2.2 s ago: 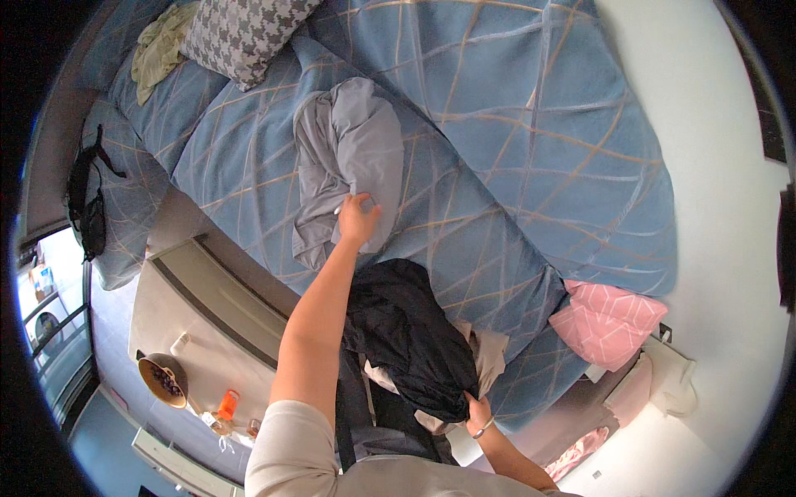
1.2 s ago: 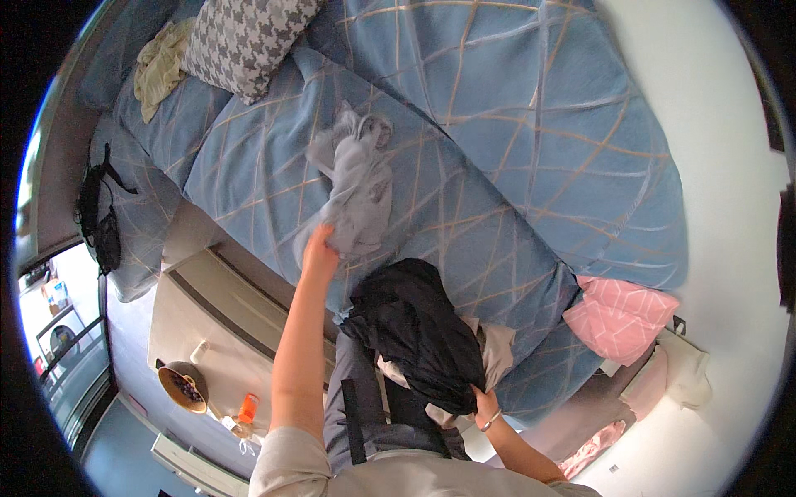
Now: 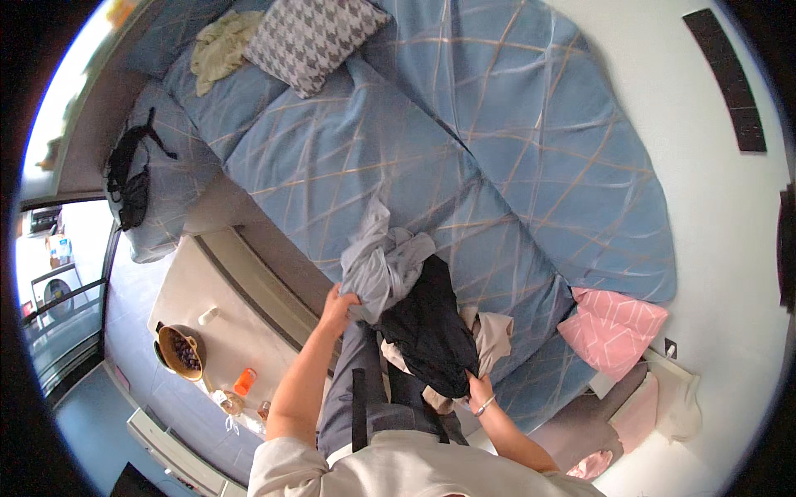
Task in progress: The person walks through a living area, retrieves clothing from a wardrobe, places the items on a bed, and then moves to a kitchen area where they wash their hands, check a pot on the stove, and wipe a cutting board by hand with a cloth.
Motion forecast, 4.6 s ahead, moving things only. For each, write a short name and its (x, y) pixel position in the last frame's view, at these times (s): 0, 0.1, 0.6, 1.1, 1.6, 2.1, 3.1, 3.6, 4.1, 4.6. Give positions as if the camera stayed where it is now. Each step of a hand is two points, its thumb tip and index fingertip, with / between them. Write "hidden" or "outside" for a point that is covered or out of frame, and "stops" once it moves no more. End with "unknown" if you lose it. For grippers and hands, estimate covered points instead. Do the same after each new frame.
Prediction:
grey garment: (381, 263) (384, 283) (304, 300) (188, 242) (128, 243) (75, 301) (96, 293) (76, 254) (69, 245) (64, 263)
bundle of black and beige clothes: (442, 333) (445, 328) (423, 276) (308, 178) (193, 181) (112, 239) (118, 241) (97, 217) (81, 211) (72, 237)
left hand: (357, 299)/(356, 283) (355, 316)/(358, 298) (251, 330)/(266, 314) (135, 289)/(142, 278) (70, 267)/(73, 259) unknown
right hand: (465, 369)/(467, 365) (465, 367)/(468, 363) (407, 353)/(412, 331) (169, 258)/(178, 241) (71, 214)/(76, 210) unknown

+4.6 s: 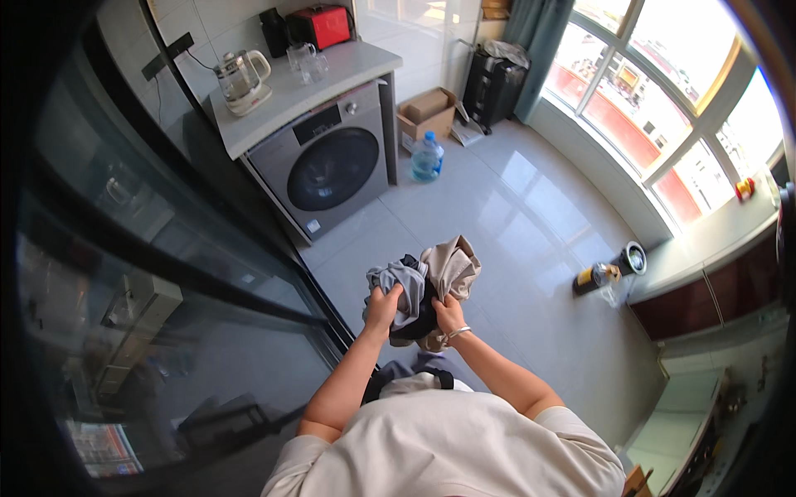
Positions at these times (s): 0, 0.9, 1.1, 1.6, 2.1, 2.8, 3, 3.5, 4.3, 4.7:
grey garment: (396, 288) (353, 232) (353, 232) hidden hidden hidden hidden hidden hidden hidden
bundle of black and beige clothes: (438, 288) (390, 226) (390, 226) hidden hidden hidden hidden hidden hidden hidden
left hand: (395, 284)/(397, 280) (429, 215)/(428, 203) (486, 238)/(491, 230) (597, 296)/(605, 295) (667, 344)/(670, 349) (683, 427)/(682, 431) (687, 446)/(686, 449) outside outside outside
right hand: (433, 296)/(433, 291) (448, 215)/(444, 227) (492, 232)/(479, 231) (614, 301)/(602, 288) (671, 356)/(668, 345) (686, 438)/(685, 432) (681, 469)/(679, 466) outside outside outside

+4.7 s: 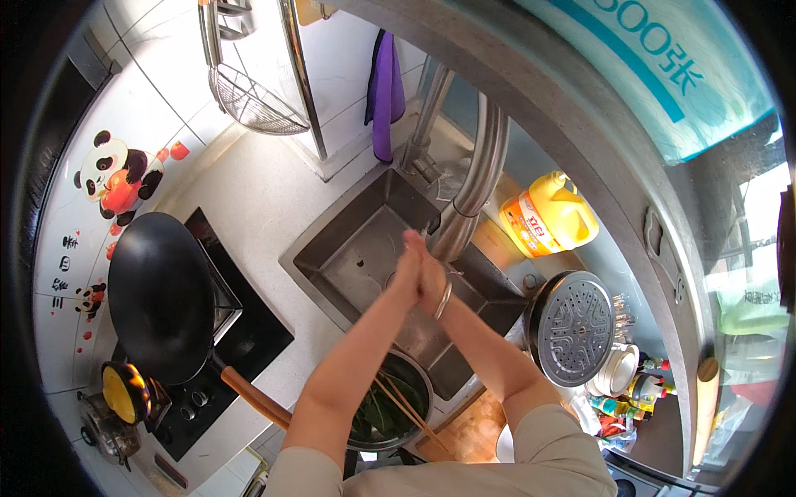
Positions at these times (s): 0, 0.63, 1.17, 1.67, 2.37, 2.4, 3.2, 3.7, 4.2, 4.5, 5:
yellow pot lid: (118, 391) (118, 391) (118, 391) (118, 391) (118, 391) (118, 391) (120, 394) (126, 384) (125, 388) (119, 388) (99, 389)
left hand: (405, 235)/(423, 242) (423, 257)/(424, 256) (436, 310)/(433, 298) (465, 357)/(462, 340) outside outside (118, 416)/(105, 405) (120, 402)/(108, 377) (121, 405)/(107, 374) (114, 403)/(99, 374) (92, 400)/(79, 374)
right hand: (422, 242)/(412, 240) (445, 201)/(439, 184) (461, 280)/(449, 270) (452, 338)/(441, 328) (302, 481)/(294, 475) (293, 485)/(286, 480) (249, 482)/(247, 479) (265, 495)/(262, 490) (262, 495)/(260, 490) (258, 491)/(254, 485) (254, 489)/(250, 483)

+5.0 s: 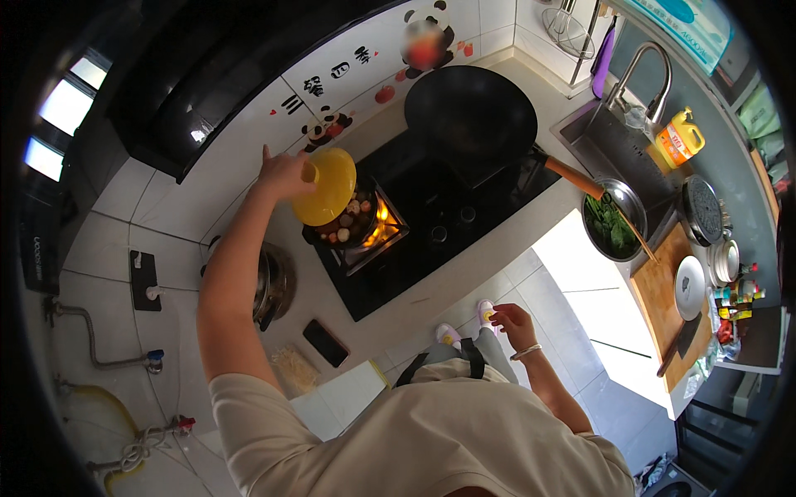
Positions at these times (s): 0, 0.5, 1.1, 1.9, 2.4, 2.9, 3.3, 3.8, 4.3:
yellow pot lid: (323, 186) (317, 181) (338, 207) stops
left hand: (312, 188)/(303, 160) (304, 181)/(295, 157) (332, 207)/(322, 179) (338, 214)/(328, 186) (337, 269)/(332, 273) (354, 364)/(335, 360) (352, 371)/(331, 363) (387, 382)/(377, 374) (479, 362)/(476, 350)
right hand: (499, 315)/(494, 309) (499, 312)/(494, 308) (504, 315)/(499, 311) (505, 312)/(501, 307) (478, 316)/(470, 306) (461, 337)/(450, 327) (440, 372)/(434, 358) (439, 384)/(434, 373) (542, 371)/(544, 360)

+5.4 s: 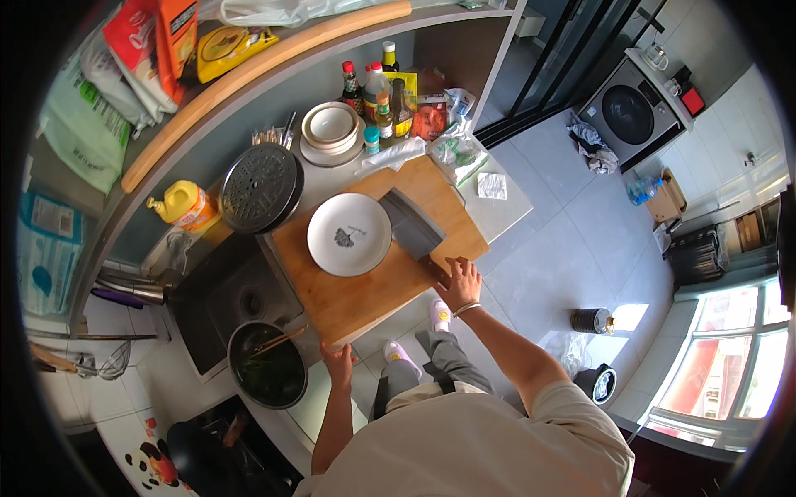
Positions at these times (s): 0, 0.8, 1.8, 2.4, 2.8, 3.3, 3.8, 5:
clear plastic bag: (393, 155) (393, 155) (399, 140) (388, 164) stops
small white cloth: (493, 186) (493, 186) (493, 186) (493, 186) (493, 186) (484, 160) (498, 217) (484, 207)
left hand: (347, 345)/(324, 341) (352, 352)/(327, 353) (372, 324)/(365, 316) (400, 275)/(399, 267) (427, 266)/(429, 259) (467, 246)/(465, 240) (473, 239)/(470, 234) (441, 290)/(436, 283)
right hand: (440, 283)/(452, 258) (456, 239)/(466, 217) (396, 166)/(388, 155) (453, 256)/(447, 252) (484, 222)/(491, 204) (479, 185)/(481, 164) (505, 236)/(498, 215) (480, 225)/(475, 226)

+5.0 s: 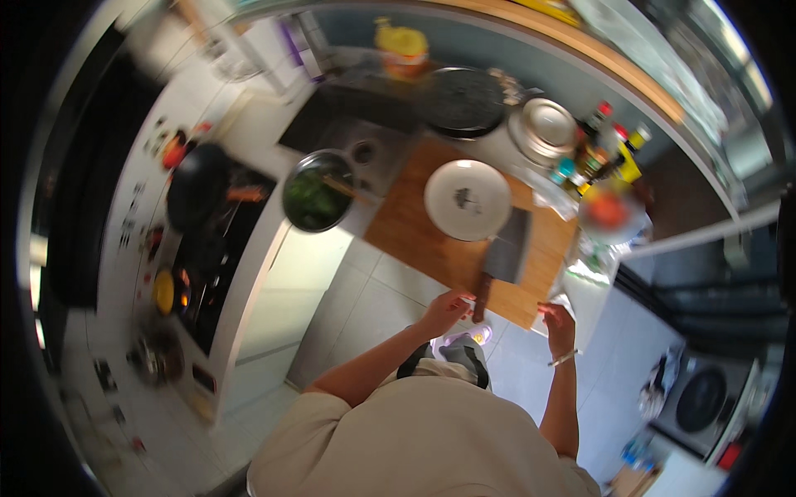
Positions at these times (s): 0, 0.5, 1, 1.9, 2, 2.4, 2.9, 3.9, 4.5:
left hand: (468, 306)/(473, 299) (411, 347)/(409, 340) (432, 387)/(434, 377) (629, 394)/(627, 390) (637, 383)/(635, 379) (678, 301)/(676, 300) (702, 219)/(700, 218) (733, 162)/(733, 163) (734, 140)/(732, 141)
right hand: (544, 312)/(541, 308) (456, 347)/(451, 345) (464, 400)/(459, 390) (616, 409)/(616, 402) (630, 398)/(629, 390) (677, 319)/(675, 313) (704, 237)/(702, 237) (734, 183)/(733, 182) (742, 163)/(739, 164)

